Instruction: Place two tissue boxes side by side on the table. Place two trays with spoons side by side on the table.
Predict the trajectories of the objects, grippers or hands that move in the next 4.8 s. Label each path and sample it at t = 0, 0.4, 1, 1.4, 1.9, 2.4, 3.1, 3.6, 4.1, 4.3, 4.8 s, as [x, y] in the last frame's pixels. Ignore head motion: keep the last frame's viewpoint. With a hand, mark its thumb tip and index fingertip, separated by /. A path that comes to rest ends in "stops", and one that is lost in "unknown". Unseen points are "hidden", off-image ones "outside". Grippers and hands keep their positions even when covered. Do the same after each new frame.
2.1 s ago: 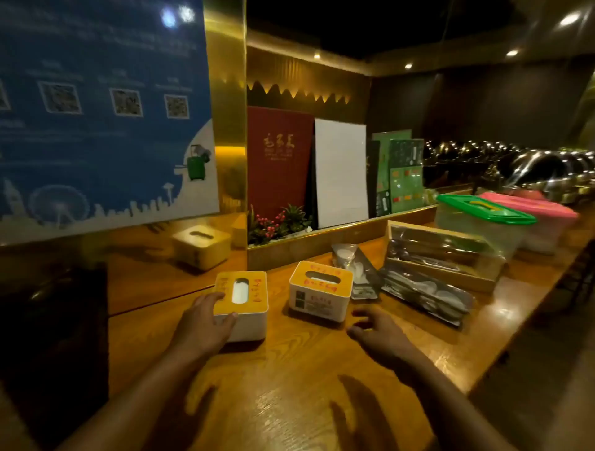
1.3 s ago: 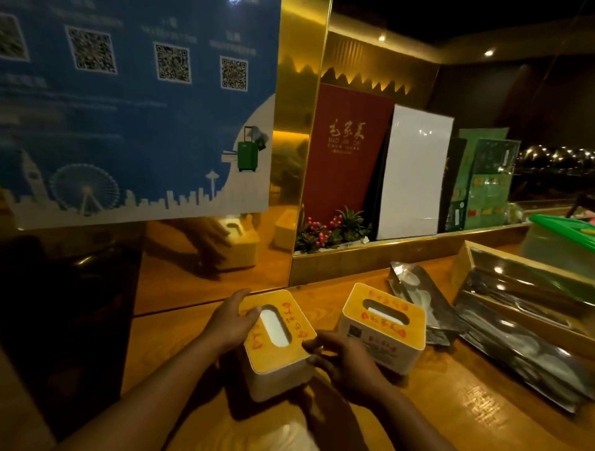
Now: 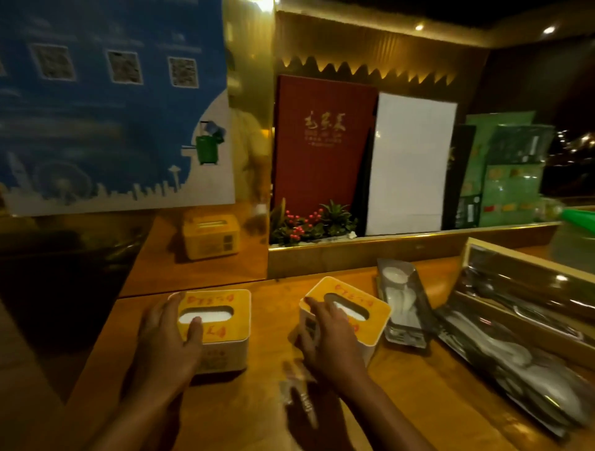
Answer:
white tissue box with yellow lid: [212, 327] [196, 324] stops
white tissue box with yellow lid: [347, 319] [344, 320] [317, 321] stops
gray tray with spoons and small cup: [403, 302] [403, 302] [403, 302] [403, 302] [405, 299] [390, 312] [384, 320] stops
gray tray with spoons and white ladle: [511, 365] [511, 365] [511, 365] [511, 365] [511, 365] [511, 365] [511, 365] [495, 352] [488, 347] [458, 326] [441, 305]
left hand: [198, 319]/[183, 297] [325, 339]/[325, 295] [304, 364]/[308, 331] [292, 356]/[300, 321] [418, 326]/[408, 299] [419, 350]/[400, 324] [416, 374]/[394, 335] [487, 385]/[466, 344] [573, 411]/[517, 352] [503, 377]/[473, 333] [468, 344]/[452, 304]
right hand: [297, 327]/[305, 293] [352, 346]/[370, 318] [351, 342]/[352, 301] [351, 336]/[354, 300] [422, 340]/[425, 308] [429, 346]/[417, 315] [427, 358]/[412, 326] [537, 367]/[513, 330] [557, 397]/[528, 348] [513, 372]/[492, 328] [481, 341]/[465, 306]

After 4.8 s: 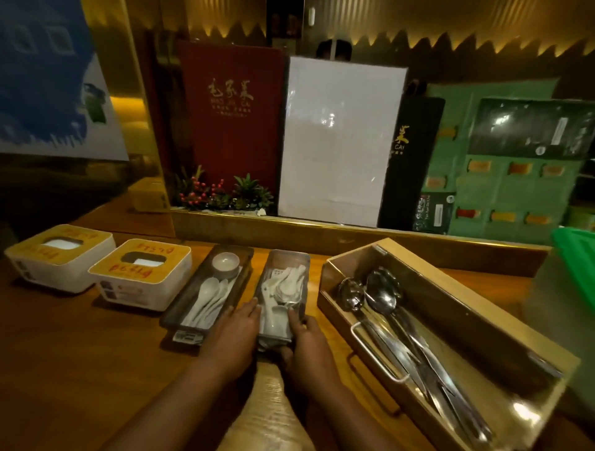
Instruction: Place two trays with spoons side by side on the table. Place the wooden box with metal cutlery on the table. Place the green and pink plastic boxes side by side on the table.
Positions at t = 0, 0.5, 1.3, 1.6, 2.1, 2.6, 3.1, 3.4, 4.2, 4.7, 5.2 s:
wooden cutlery box with clear lid: [439, 342] [439, 342] [418, 337] [419, 328] [415, 310] [416, 302] [409, 301] [407, 300] [392, 300] stops
plastic box with green lid: [569, 312] [569, 312] [569, 312] [569, 312] [569, 312] [569, 312] [569, 312] [569, 312] [569, 312] outside outside
left hand: [253, 336]/[264, 293] [246, 339]/[259, 296] [356, 276]/[327, 254] [361, 280]/[338, 265] [358, 295]/[333, 279] [358, 313]/[349, 300] [363, 318]/[338, 298] [363, 320]/[334, 298] [510, 353]/[489, 296] outside outside
right hand: [281, 341]/[291, 302] [280, 354]/[286, 303] [462, 421]/[546, 385] [481, 406]/[549, 364] [510, 361]/[536, 328] [514, 331]/[529, 307] [507, 329]/[521, 304] [506, 329]/[523, 305] outside outside outside

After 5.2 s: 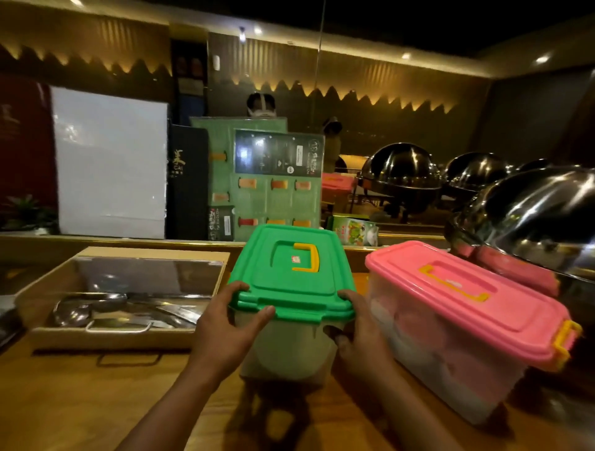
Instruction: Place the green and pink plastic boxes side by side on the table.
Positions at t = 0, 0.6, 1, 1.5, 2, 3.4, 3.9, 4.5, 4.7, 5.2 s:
plastic box with green lid: [292, 299] [284, 294] [286, 289] [275, 291] stops
plastic box with pink lid: [460, 324] [460, 324] [460, 324] [447, 317] [440, 312] [405, 299] [397, 283] stops
left hand: [271, 311]/[247, 285] [272, 306]/[248, 282] [287, 295]/[268, 260] [494, 345]/[474, 293] [587, 364]/[532, 325] [449, 315]/[414, 273] [442, 290]/[403, 253] [438, 288]/[401, 252] [439, 289]/[399, 253] [449, 286]/[404, 259]
right hand: [332, 332]/[337, 291] [334, 323]/[333, 283] [358, 311]/[361, 274] [561, 321]/[560, 299] [569, 347]/[551, 300] [498, 325]/[507, 287] [473, 295]/[485, 267] [474, 294]/[483, 266] [475, 296]/[483, 267] [479, 302]/[501, 282]

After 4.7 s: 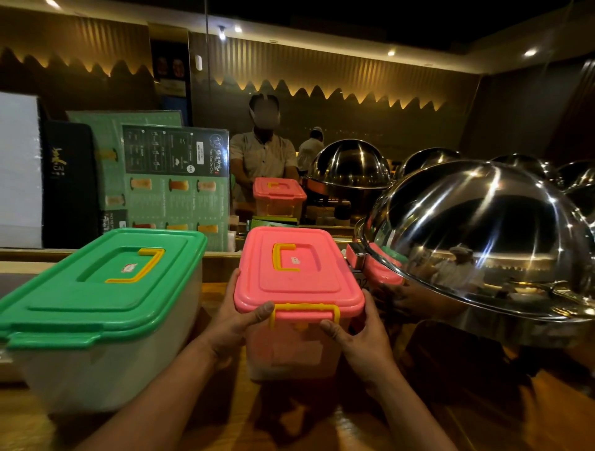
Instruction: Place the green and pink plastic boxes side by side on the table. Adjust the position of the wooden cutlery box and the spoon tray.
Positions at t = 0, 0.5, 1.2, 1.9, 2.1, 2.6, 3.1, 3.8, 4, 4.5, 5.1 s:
wooden cutlery box with clear lid: [11, 277] [11, 277] [11, 277] [11, 277] [11, 277] [11, 277] [11, 277] [11, 277] [11, 277] outside outside
plastic box with green lid: [104, 314] [104, 314] [119, 310] [162, 303] [173, 300] [178, 298] [182, 298] [195, 295] stops
left hand: [279, 311]/[257, 265] [276, 310]/[253, 274] [35, 323]/[32, 270] [89, 334]/[94, 276] [107, 328]/[110, 273] [109, 325]/[118, 270] [114, 325]/[117, 272] outside outside outside outside
right hand: [320, 320]/[353, 282] [330, 327]/[371, 300] [84, 346]/[140, 294] [135, 330]/[191, 291] [153, 324]/[202, 288] [161, 320]/[208, 291] [166, 321]/[208, 302] [52, 307]/[69, 295] outside outside/[18, 295] [33, 329]/[63, 293]

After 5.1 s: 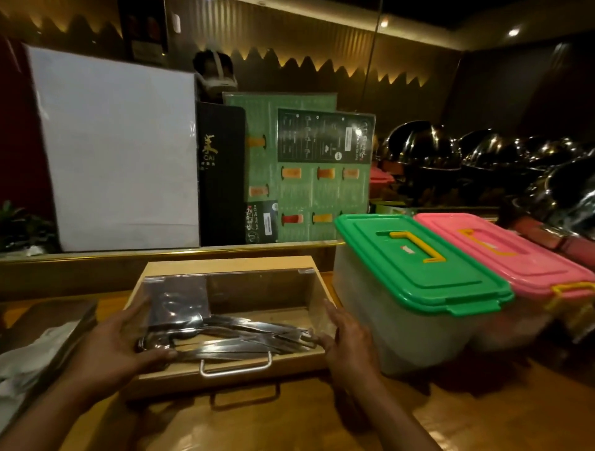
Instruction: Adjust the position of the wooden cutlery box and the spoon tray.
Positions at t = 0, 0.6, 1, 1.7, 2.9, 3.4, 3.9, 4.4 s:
gray tray with spoons and white ladle: [37, 358] [37, 358] [37, 358] [37, 358] [37, 358] outside outside [82, 369]
wooden cutlery box with clear lid: [231, 324] [258, 314] [265, 314] [271, 313] [289, 306] stops
left hand: [176, 360]/[153, 294] [220, 344]/[192, 281] [232, 340]/[201, 282] [236, 340]/[202, 282] [174, 347]/[149, 299] outside outside [47, 427]/[53, 366]
right hand: [316, 332]/[326, 294] [349, 337]/[350, 304] [362, 339]/[361, 304] [369, 333]/[366, 306] [305, 339]/[312, 308] outside/[57, 385] outside outside/[81, 418]

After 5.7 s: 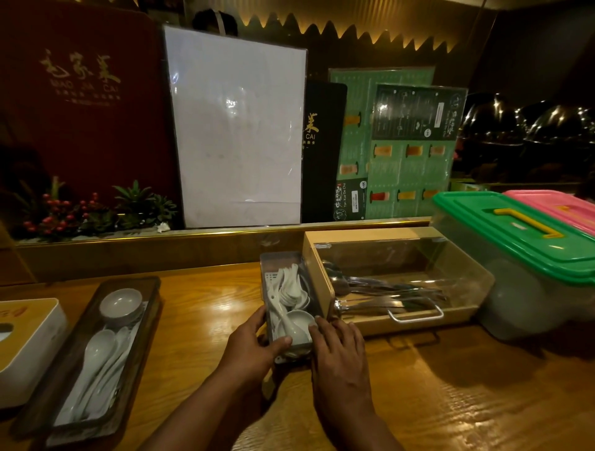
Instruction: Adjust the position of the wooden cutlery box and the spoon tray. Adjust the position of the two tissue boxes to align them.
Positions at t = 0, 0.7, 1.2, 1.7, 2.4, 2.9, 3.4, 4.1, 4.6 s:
gray tray with spoons and small cup: [96, 355] [96, 355] [96, 355] [106, 350] [203, 322] [227, 316] [232, 313] [230, 315] [209, 314]
left hand: [290, 339]/[275, 300] [292, 338]/[277, 301] [189, 326]/[157, 286] [80, 364]/[70, 327] [198, 345]/[182, 304] [224, 337]/[210, 296] [229, 333]/[217, 294] [229, 331]/[218, 293] [130, 330]/[128, 298]
right hand: [314, 370]/[310, 328] [320, 374]/[313, 331] [199, 385]/[203, 347] [70, 448]/[103, 372] [217, 382]/[230, 340] [244, 379]/[254, 336] [248, 388]/[261, 342] [247, 389]/[259, 343] [143, 375]/[166, 335]

